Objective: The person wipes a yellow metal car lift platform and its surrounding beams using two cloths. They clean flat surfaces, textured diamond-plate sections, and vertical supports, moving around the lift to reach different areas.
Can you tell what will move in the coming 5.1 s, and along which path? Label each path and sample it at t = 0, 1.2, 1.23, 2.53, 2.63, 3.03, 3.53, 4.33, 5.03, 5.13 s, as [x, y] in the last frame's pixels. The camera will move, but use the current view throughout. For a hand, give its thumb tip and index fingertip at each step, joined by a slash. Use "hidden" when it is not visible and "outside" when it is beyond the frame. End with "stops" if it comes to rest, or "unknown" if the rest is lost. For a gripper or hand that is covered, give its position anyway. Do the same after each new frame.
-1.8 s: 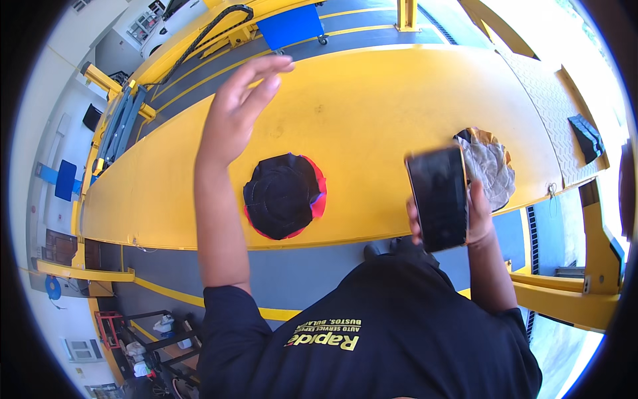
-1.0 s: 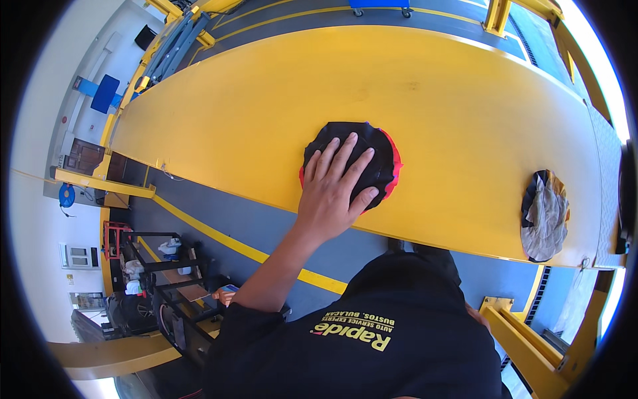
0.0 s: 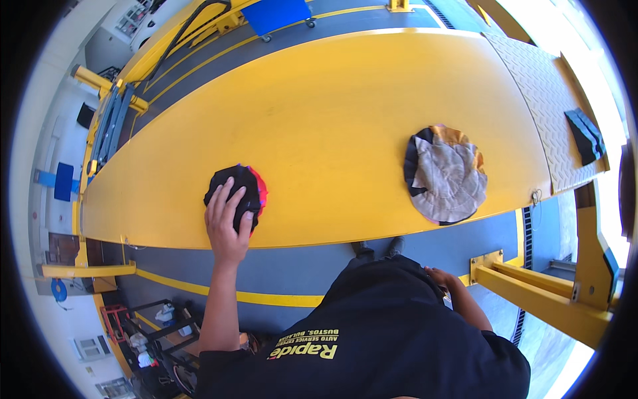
black and red round cloth: [237, 198] [232, 200] [234, 200] [177, 222] [177, 222] [178, 224] [178, 221] [179, 219] stops
gray, orange and black round cloth: [446, 175] [446, 175] [446, 175] hidden hidden hidden hidden [445, 175] [257, 125] [239, 153]
left hand: [247, 213]/[242, 191] [243, 205]/[236, 187] [244, 204]/[237, 186] [203, 216]/[192, 202] [204, 215]/[192, 201] [207, 215]/[192, 203] [204, 215]/[194, 201] [185, 218]/[178, 202] [193, 219]/[188, 204] [193, 222]/[188, 206]
right hand: [424, 267]/[428, 274] [422, 280]/[421, 282] [421, 280]/[420, 280] [363, 288]/[361, 285] [359, 282]/[359, 279] [363, 267]/[366, 263] [381, 260]/[383, 254] [463, 162]/[465, 144] [253, 137]/[261, 103] [238, 159]/[238, 128]

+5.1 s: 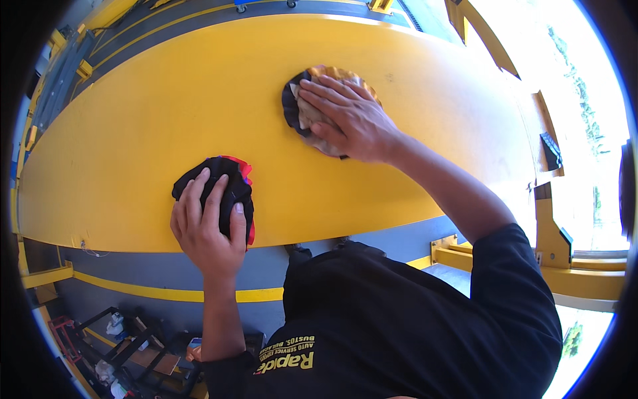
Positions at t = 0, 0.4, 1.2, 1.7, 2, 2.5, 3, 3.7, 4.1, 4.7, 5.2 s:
gray, orange and black round cloth: [329, 110] [380, 86] [371, 67] [370, 62] [368, 59] [370, 43] [381, 79] [401, 82] [396, 68] [325, 77] [400, 61]
left hand: [232, 207]/[219, 181] [231, 210]/[220, 185] [234, 209]/[223, 190] [232, 213]/[222, 194] [227, 213]/[218, 193] [225, 209]/[216, 190] [215, 208]/[207, 187] [217, 210]/[208, 192] [217, 207]/[208, 191] [217, 199]/[207, 184] [223, 199]/[214, 186]
right hand: [319, 118]/[312, 80] [359, 89]/[357, 59] [352, 80]/[353, 47] [355, 79]/[353, 47] [348, 70]/[351, 41] [340, 50]/[348, 29] [360, 84]/[364, 58] [388, 81]/[392, 59] [385, 77]/[392, 56] [302, 99]/[308, 62] [371, 69]/[377, 54]

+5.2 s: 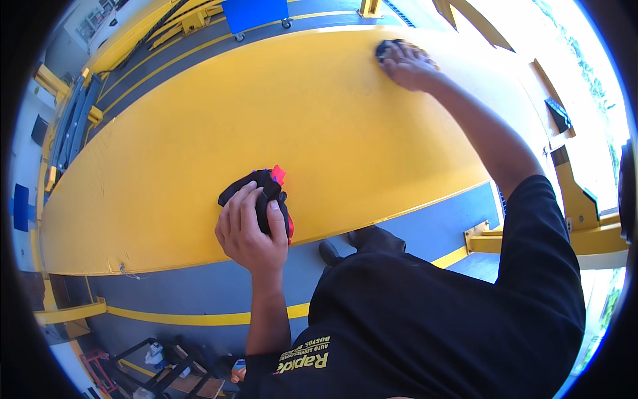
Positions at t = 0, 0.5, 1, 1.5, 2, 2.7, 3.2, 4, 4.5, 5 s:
black and red round cloth: [259, 202] [258, 206] [258, 208] [212, 225] [273, 200] [313, 180] [332, 171] [330, 179] [301, 182] [231, 211]
gray, orange and black round cloth: [403, 59] [356, 177] [330, 51] [331, 187] [490, 132] [516, 135] [515, 134] [522, 117] [461, 107] [369, 76]
left hand: [271, 201]/[260, 191] [272, 209]/[261, 196] [271, 207]/[258, 200] [209, 234]/[185, 212] [281, 208]/[264, 182] [327, 197]/[310, 159] [339, 172]/[328, 141] [337, 185]/[323, 155] [285, 196]/[279, 166] [222, 246]/[221, 209]
right hand: [380, 71]/[382, 57] [350, 200]/[331, 164] [317, 67]/[313, 48] [319, 224]/[301, 186] [469, 124]/[478, 110] [503, 125]/[509, 114] [504, 128]/[508, 114] [513, 108]/[516, 99] [451, 116]/[449, 91] [348, 98]/[340, 68]

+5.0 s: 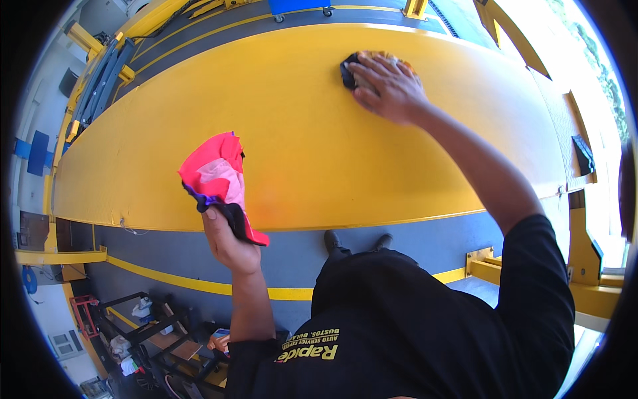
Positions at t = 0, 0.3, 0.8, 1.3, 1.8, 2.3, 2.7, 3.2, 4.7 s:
black and red round cloth: [219, 186] [295, 185] [348, 44] [319, 42] [404, 38] [439, 39] [480, 73] [411, 32] [535, 96]
gray, orange and black round cloth: [379, 78] [371, 72] [494, 143] [536, 172] [534, 159] [537, 150] [539, 155] [487, 117] [562, 154]
left hand: [205, 214]/[212, 182] [322, 212]/[321, 171] [355, 54]/[358, 36] [321, 51]/[324, 32] [404, 50]/[403, 32] [419, 51]/[422, 37] [455, 83]/[458, 68] [406, 31]/[393, 22] [507, 102]/[510, 85]
right hand: [354, 97]/[352, 66] [350, 90]/[347, 61] [477, 142]/[487, 122] [526, 158]/[535, 147] [525, 149]/[535, 139] [527, 139]/[533, 127] [530, 153]/[537, 137] [482, 124]/[478, 99] [556, 152]/[558, 139]

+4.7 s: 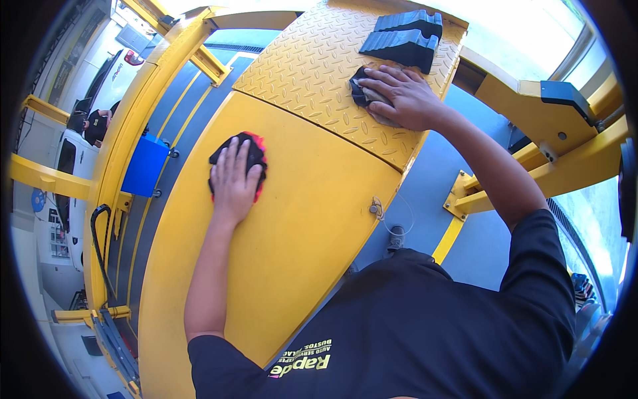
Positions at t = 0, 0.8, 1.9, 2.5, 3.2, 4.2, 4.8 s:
black and red round cloth: [238, 167] [350, 180] [248, 124] [244, 163] [259, 146] stops
gray, orange and black round cloth: [387, 93] [388, 94] [299, 78] [406, 97] [428, 93] [306, 30] [262, 100]
black rubber wheel chock: [401, 49] [401, 49] [401, 49] [401, 49] [374, 40] [338, 97] [342, 93]
left hand: [259, 170]/[247, 144] [366, 199]/[361, 157] [266, 121]/[255, 104] [250, 133]/[228, 130] [404, 53]/[406, 31] [376, 125]/[390, 103] [419, 85]/[424, 66]
right hand: [372, 110]/[364, 82] [374, 108]/[366, 81] [281, 97]/[274, 80] [404, 120]/[390, 103] [437, 116]/[412, 98] [298, 38]/[291, 28] [266, 118]/[246, 112]

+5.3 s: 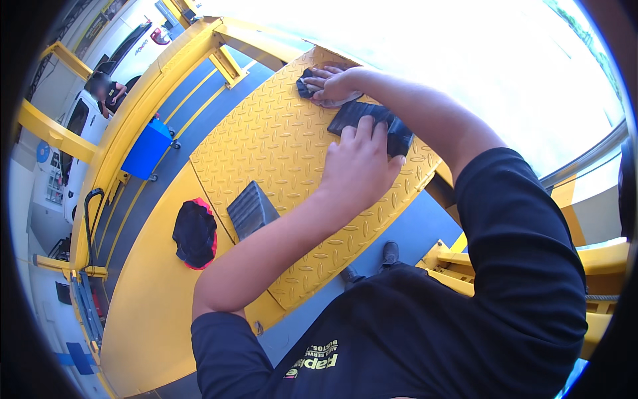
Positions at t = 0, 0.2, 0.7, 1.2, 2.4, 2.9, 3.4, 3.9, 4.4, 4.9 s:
gray, orange and black round cloth: [327, 85] [335, 89] [344, 91] [305, 122] [343, 88] [412, 128] [424, 148] [431, 149] [407, 187] [427, 157]
black rubber wheel chock: [254, 212] [254, 212] [254, 212] [254, 212] [254, 212] [254, 212] [280, 225] [312, 191] [323, 183] [328, 179]
black rubber wheel chock: [373, 127] [370, 125] [362, 148] [261, 148] [292, 187] [297, 190] [314, 179] [347, 149] [361, 142] [366, 143]
left hand: [393, 165]/[373, 128] [416, 148]/[372, 107] [373, 163]/[352, 118] [245, 167]/[235, 116] [296, 241]/[296, 190] [283, 249]/[284, 199] [299, 226]/[303, 181] [336, 188]/[337, 149] [352, 178]/[352, 142] [352, 174]/[355, 139]
right hand: [311, 107]/[300, 94] [324, 101]/[312, 92] [332, 102]/[315, 93] [278, 147]/[278, 123] [318, 96]/[323, 77] [385, 128]/[387, 104] [403, 161]/[410, 135] [413, 159]/[416, 134] [403, 193]/[403, 174] [414, 167]/[415, 152]

